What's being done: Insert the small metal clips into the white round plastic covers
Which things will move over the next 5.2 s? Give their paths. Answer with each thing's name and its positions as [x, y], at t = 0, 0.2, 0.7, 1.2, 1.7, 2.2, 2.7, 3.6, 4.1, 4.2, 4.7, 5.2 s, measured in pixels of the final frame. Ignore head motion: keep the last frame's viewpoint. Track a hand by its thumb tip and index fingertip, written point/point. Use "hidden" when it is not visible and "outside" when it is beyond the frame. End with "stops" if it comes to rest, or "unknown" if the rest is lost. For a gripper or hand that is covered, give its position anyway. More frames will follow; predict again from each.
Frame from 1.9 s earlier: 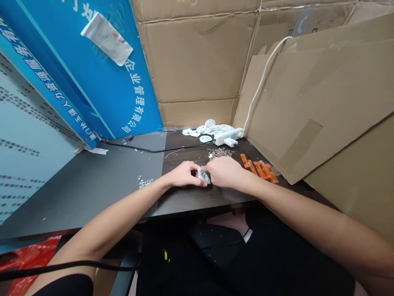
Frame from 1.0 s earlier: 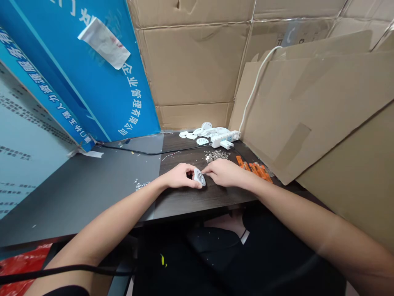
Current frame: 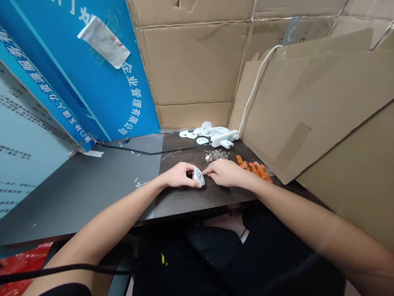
white round plastic cover: [199, 177] [199, 176] [199, 168] [200, 166] [200, 169] [173, 151] [150, 136] stops
white round plastic cover: [202, 141] [202, 141] [202, 141] [202, 141] [202, 141] [202, 141] [199, 138] [193, 176] stops
left hand: [200, 187]/[198, 181] [201, 187]/[198, 181] [201, 179]/[205, 162] [195, 170]/[196, 166] [198, 171]/[199, 170] [173, 132]/[172, 129] [196, 142]/[195, 141] [193, 187]/[198, 163] stops
right hand: [210, 173]/[198, 176] [210, 174]/[198, 176] [204, 165]/[199, 159] [205, 167]/[198, 162] [204, 170]/[199, 170] [222, 157]/[221, 157] [210, 158]/[209, 159] [200, 167]/[196, 166] [199, 169]/[192, 169] [199, 169]/[193, 169] [199, 169]/[194, 170] [198, 170]/[196, 171]

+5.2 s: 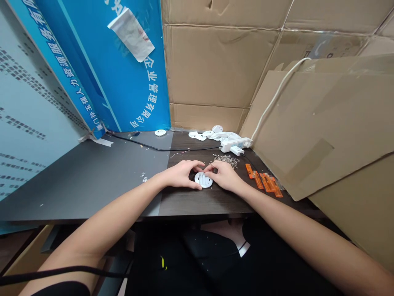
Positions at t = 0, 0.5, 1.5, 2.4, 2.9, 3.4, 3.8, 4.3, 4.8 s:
white round plastic cover: [204, 179] [204, 179] [203, 180] [203, 179] [206, 176] [209, 173] [208, 179] [208, 182] [209, 178]
left hand: [201, 190]/[207, 167] [201, 190]/[206, 167] [201, 190]/[206, 169] [202, 190]/[206, 170] [203, 186]/[207, 163] [204, 181]/[208, 159] [140, 175]/[144, 175] [134, 189]/[135, 183] [156, 201]/[153, 203]
right hand: [207, 172]/[204, 173] [209, 173]/[202, 174] [206, 172]/[204, 173] [207, 174]/[206, 177] [210, 169]/[208, 169] [209, 169]/[210, 168] [208, 173]/[207, 173] [208, 175]/[208, 175] [211, 172]/[211, 171]

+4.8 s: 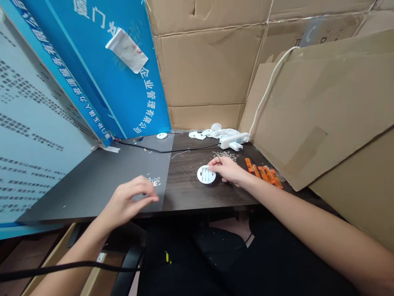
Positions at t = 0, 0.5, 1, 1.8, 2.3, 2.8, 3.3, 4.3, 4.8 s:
small blue-handled screwdriver: [220, 162] hidden hidden [226, 173] [225, 172] [226, 171] [226, 170] [226, 163] hidden
left hand: [157, 197]/[155, 200] [204, 163]/[204, 165] [205, 167]/[207, 168] [206, 166]/[209, 166] [209, 178]/[210, 166] [210, 180]/[207, 166] [210, 179]/[208, 164] [211, 178]/[213, 165] [210, 179]/[206, 176]

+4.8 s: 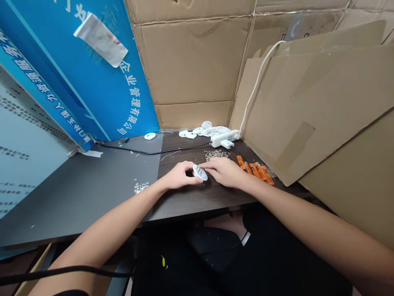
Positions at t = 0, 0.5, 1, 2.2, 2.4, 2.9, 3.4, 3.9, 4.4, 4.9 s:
right hand: [206, 168]/[197, 169] [207, 170]/[194, 167] [207, 172]/[198, 175] [207, 174]/[198, 179] [208, 176]/[198, 178] [207, 176]/[198, 179] [207, 176]/[200, 181] [208, 178]/[198, 180] [208, 178]/[199, 181] [205, 166]/[206, 168]

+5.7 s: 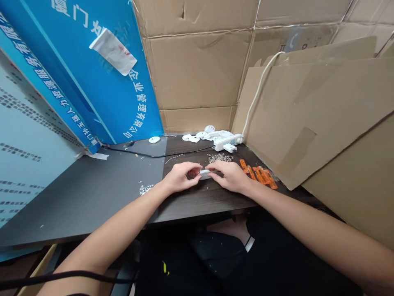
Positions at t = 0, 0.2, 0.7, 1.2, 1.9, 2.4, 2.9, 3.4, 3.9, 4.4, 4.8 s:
white round plastic cover: [205, 173] [205, 175] [205, 174] [205, 174] [205, 174] [205, 174] [205, 174] [205, 174] [184, 157] [145, 142] [144, 143]
left hand: [199, 177]/[202, 171] [200, 177]/[203, 172] [201, 176]/[200, 175] [201, 174]/[201, 172] [202, 175]/[200, 172] [202, 175]/[199, 174] [202, 176]/[203, 172] [202, 175]/[202, 175] [183, 153]/[180, 155] [147, 137]/[138, 139] [184, 136]/[187, 132]
right hand: [211, 173]/[205, 170] [211, 175]/[206, 172] [211, 175]/[207, 173] [210, 174]/[207, 172] [210, 174]/[208, 172] [211, 174]/[209, 173] [209, 176]/[205, 172] [209, 174]/[206, 174] [206, 171]/[205, 156] [206, 187]/[189, 185] [202, 185]/[189, 180]

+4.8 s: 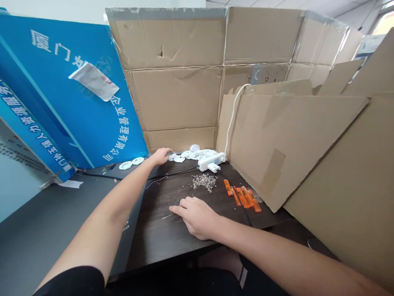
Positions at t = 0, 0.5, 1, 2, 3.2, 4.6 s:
white round plastic cover: [172, 157] [160, 159] [176, 214] [174, 220] [174, 223] [179, 209]
left hand: [169, 157]/[172, 153] [164, 160]/[159, 156] [171, 206]/[180, 206] [108, 244]/[114, 230] [89, 292]/[94, 288] [176, 200]/[182, 199]
right hand: [184, 215]/[171, 210] [181, 212]/[172, 205] [174, 227]/[175, 188] [175, 230]/[176, 204] [175, 237]/[176, 206] [178, 222]/[180, 198]

